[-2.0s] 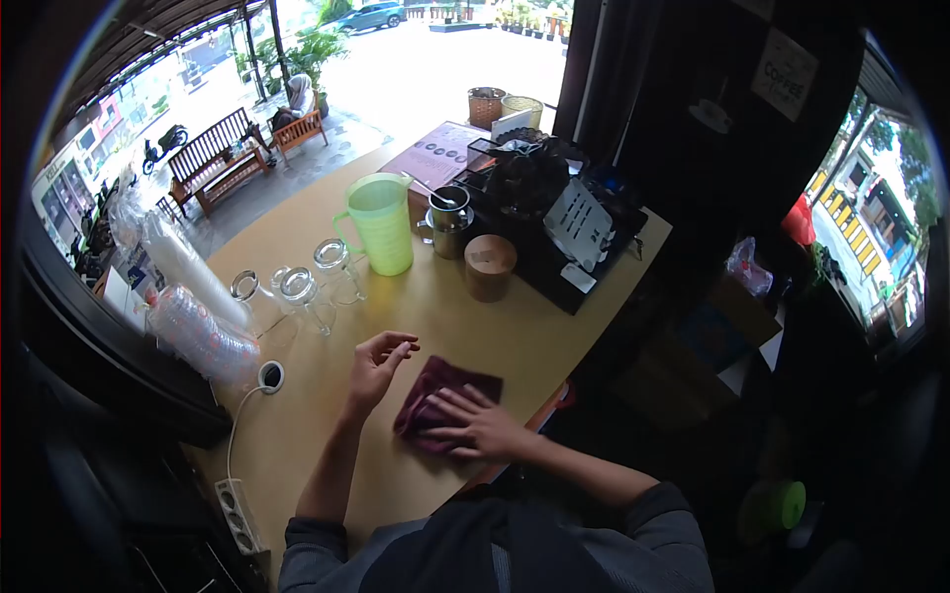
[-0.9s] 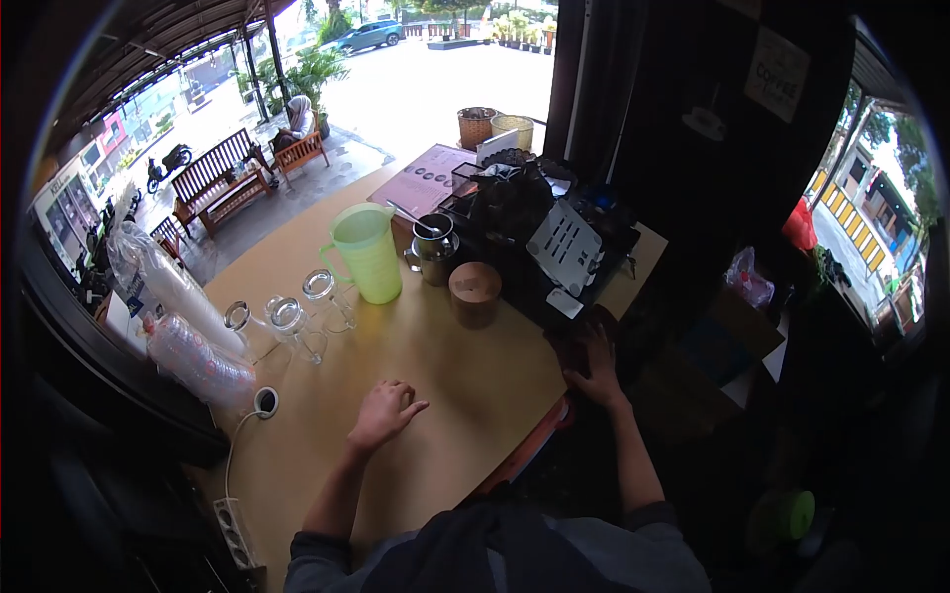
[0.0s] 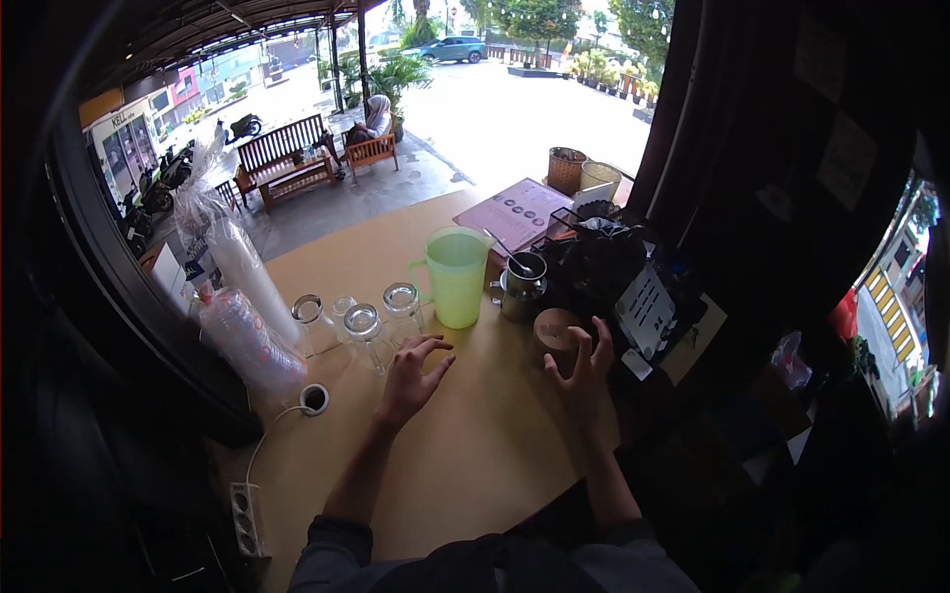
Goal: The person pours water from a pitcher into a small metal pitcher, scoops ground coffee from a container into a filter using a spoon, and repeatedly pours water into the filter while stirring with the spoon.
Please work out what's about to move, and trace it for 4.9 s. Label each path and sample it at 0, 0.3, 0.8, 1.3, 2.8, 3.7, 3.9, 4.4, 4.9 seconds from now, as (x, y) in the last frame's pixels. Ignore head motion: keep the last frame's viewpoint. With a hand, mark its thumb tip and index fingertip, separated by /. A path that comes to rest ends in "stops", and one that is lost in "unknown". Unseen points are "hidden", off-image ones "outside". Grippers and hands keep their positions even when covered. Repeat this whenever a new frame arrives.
clear glass mug: (405, 313) (405, 313) (415, 323) (481, 380) (477, 387) (465, 409) (466, 417) (469, 428) (434, 432)
metal coffee filter cup: (524, 271) (524, 271) (524, 271) (524, 271) (524, 267) (481, 372) (480, 382) (490, 399) (454, 411)
metal spoon: (506, 252) (506, 252) (506, 252) (506, 252) (505, 247) (445, 337) (438, 353) (441, 389) (413, 401)
left hand: (453, 361)/(449, 348) (435, 353)/(430, 339) (441, 339)/(438, 342) (479, 374)/(463, 371) (487, 417)/(463, 363) (486, 420)/(461, 366) (488, 427)/(465, 367) (485, 437)/(475, 384) (447, 449)/(442, 393)
right hand: (549, 357)/(574, 331) (532, 343)/(546, 314) (533, 342)/(545, 313) (479, 406)/(460, 354) (512, 283)/(531, 245) (477, 390)/(475, 334) (479, 402)/(471, 345) (493, 420)/(470, 366) (504, 331)/(499, 305)

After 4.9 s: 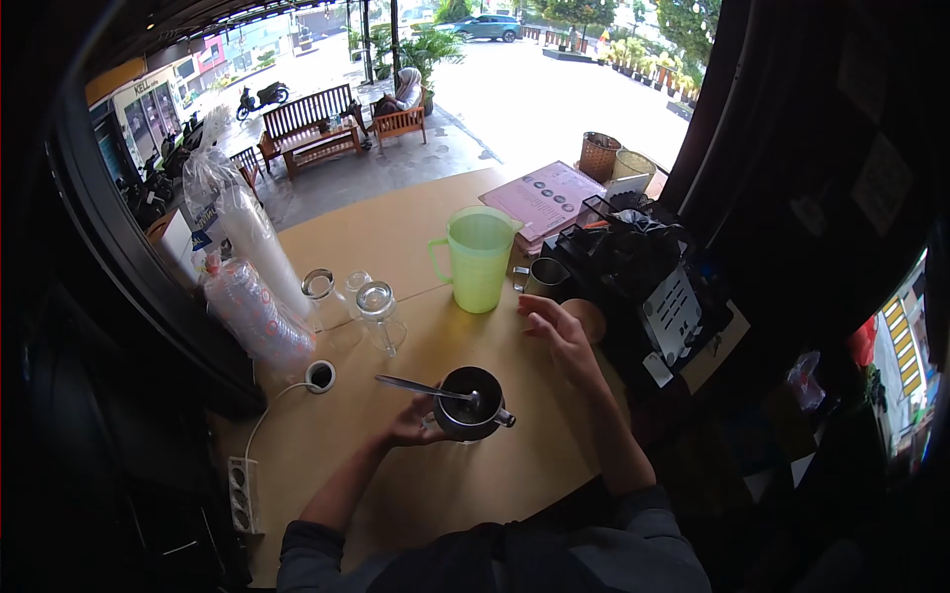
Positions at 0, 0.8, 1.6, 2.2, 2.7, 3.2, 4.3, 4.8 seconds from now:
small metal pitcher: (545, 280) (512, 313) (440, 342) (440, 342) (438, 346) (440, 341) (458, 287) (443, 287)
green plastic pitcher: (479, 259) (479, 259) (480, 250) (482, 258) (503, 281) (520, 314) (525, 328) (508, 320)
left hand: (453, 441)/(454, 382) (447, 447)/(455, 387) (456, 373)/(435, 330) (447, 369)/(427, 331) (452, 371)/(430, 331) (458, 368)/(435, 330) (476, 316)/(454, 279) (464, 314)/(438, 278)
right hand: (525, 324)/(522, 295) (522, 335)/(531, 332) (430, 294)/(436, 264) (455, 299)/(462, 301) (539, 293)/(535, 325) (568, 324)/(563, 356) (568, 328)/(565, 346) (545, 313)/(554, 336)

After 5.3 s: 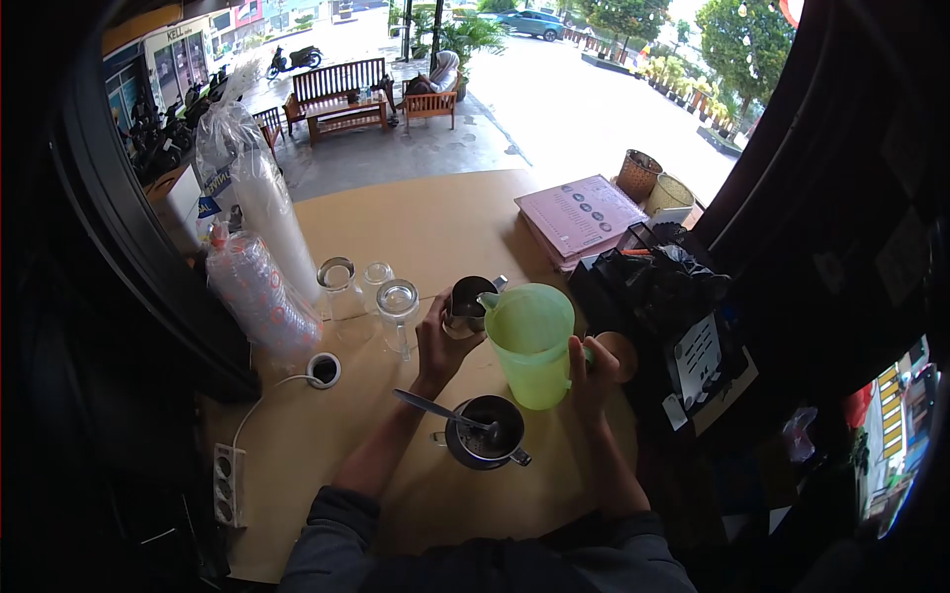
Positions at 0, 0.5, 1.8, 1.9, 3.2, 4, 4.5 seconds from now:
right hand: (569, 338)/(578, 360) (564, 329)/(577, 356) (560, 325)/(574, 352) (560, 325)/(573, 352) (553, 323)/(568, 352) (560, 319)/(578, 349) (565, 316)/(585, 349)

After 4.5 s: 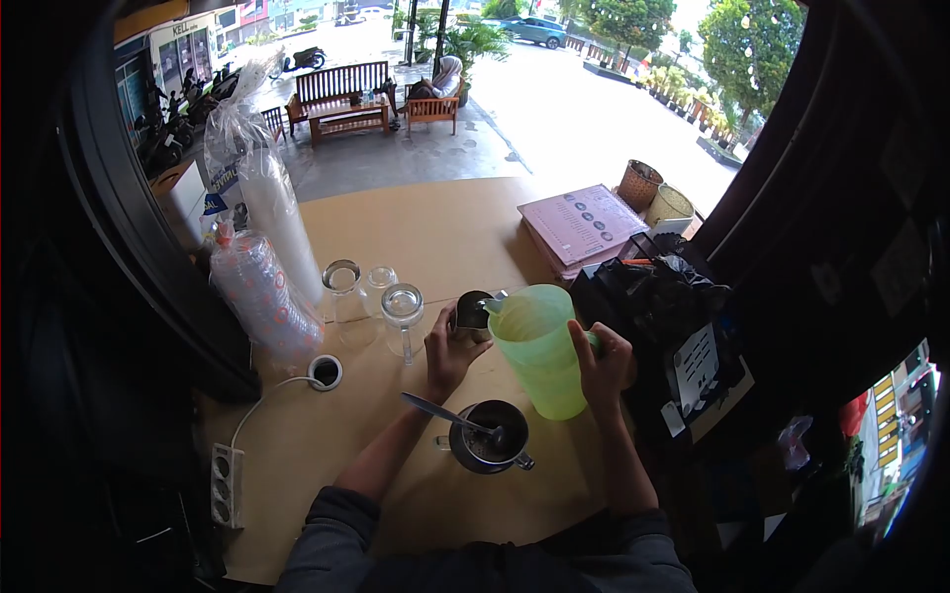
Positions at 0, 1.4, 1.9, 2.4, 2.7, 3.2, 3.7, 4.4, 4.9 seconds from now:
small metal pitcher: (472, 316) (475, 318) (474, 318) (475, 319) (475, 318) (478, 322) (481, 328) (487, 335) (491, 343)
green plastic pitcher: (540, 350) (548, 356) (549, 357) (540, 362) (538, 357) (545, 315) (560, 288) stops
left hand: (493, 344)/(467, 303) (492, 346)/(468, 308) (492, 346)/(468, 308) (493, 344)/(469, 305) (494, 346)/(470, 306) (492, 347)/(469, 307) (494, 353)/(471, 313) (500, 361)/(479, 321) (474, 363)/(456, 325)
right hand: (570, 323)/(588, 356) (575, 322)/(592, 356) (575, 326)/(595, 360) (566, 331)/(585, 366) (578, 328)/(593, 367) (588, 320)/(575, 345) (604, 291)/(588, 312) (609, 299)/(617, 296) (588, 376)/(612, 342)

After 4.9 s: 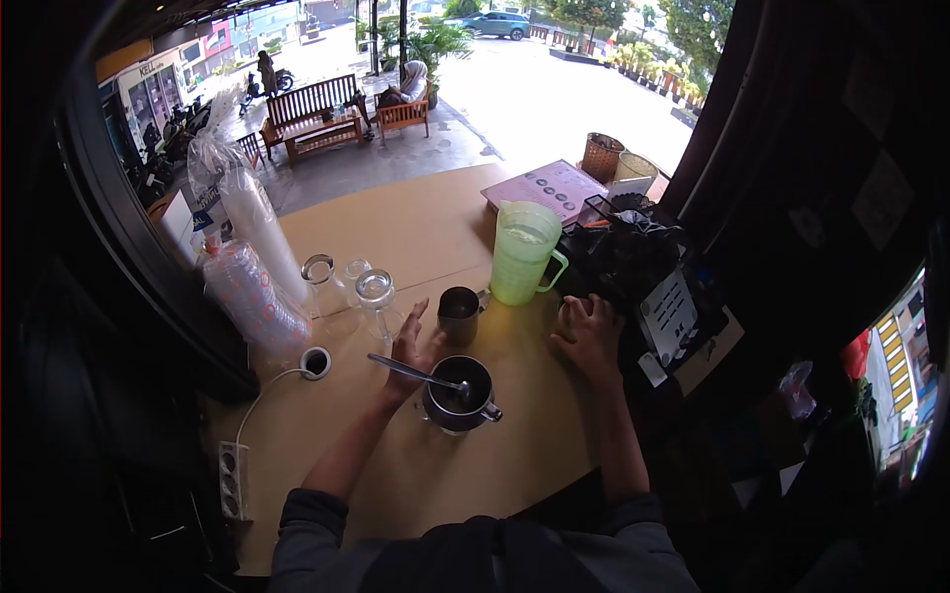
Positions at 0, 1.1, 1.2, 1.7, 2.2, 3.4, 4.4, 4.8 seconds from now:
round brown container with wooden lid: (582, 326) (523, 356) stops
metal spoon: (416, 374) (416, 374) (416, 374) (416, 374) (466, 387) (462, 394) (455, 389) (451, 384)
small metal pitcher: (459, 314) (459, 314) (459, 314) (459, 314) (459, 314) (459, 314) (506, 322) (522, 350)
left hand: (443, 332)/(424, 300) (420, 381)/(456, 384) (413, 381)/(454, 376) (471, 428)/(465, 373) (477, 429)/(461, 373) (457, 390)/(458, 373) (451, 381)/(451, 369) (451, 380)/(451, 372)
right hand: (558, 335)/(576, 298) (499, 301)/(494, 297) (480, 286)/(472, 283) (438, 368)/(441, 349) (453, 364)/(451, 358) (465, 297)/(475, 303) (527, 294)/(519, 315) (538, 326)/(558, 348)

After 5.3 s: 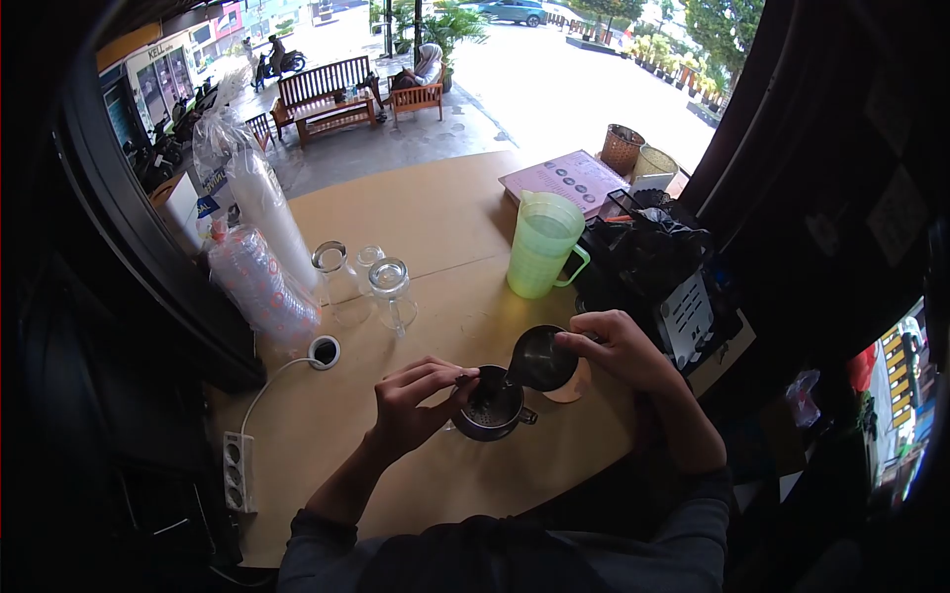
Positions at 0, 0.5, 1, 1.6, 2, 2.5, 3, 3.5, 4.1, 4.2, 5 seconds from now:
metal coffee filter cup: (488, 403) (488, 403) (488, 403) (488, 403) (488, 403) (488, 403) (488, 403) (488, 403) (507, 394) (513, 393) (510, 402)
metal spoon: (469, 381) (467, 383) (479, 388) (478, 389) (449, 368) (477, 388) (490, 388) (501, 404) (523, 400) (537, 391) (553, 388)
small metal pitcher: (542, 359) (537, 358) (536, 356) (537, 357) (538, 349) (494, 313) (486, 325) stops
left hand: (471, 382)/(472, 371) (471, 382)/(470, 373) (475, 387)/(477, 377) (476, 391)/(485, 374) (462, 372)/(463, 360) (467, 386)/(478, 373) (495, 388)/(501, 372) (494, 435)/(462, 338) (517, 434)/(510, 364) (524, 435)/(515, 365) (514, 440)/(519, 373)
right hand: (557, 336)/(581, 349) (551, 334)/(581, 347) (551, 333)/(582, 349) (552, 337)/(582, 351) (554, 322)/(563, 348) (513, 288)/(509, 308) (498, 306)/(502, 310) (504, 417)/(507, 404) (534, 410)/(538, 401) (537, 407)/(543, 398) (574, 402)/(555, 398)

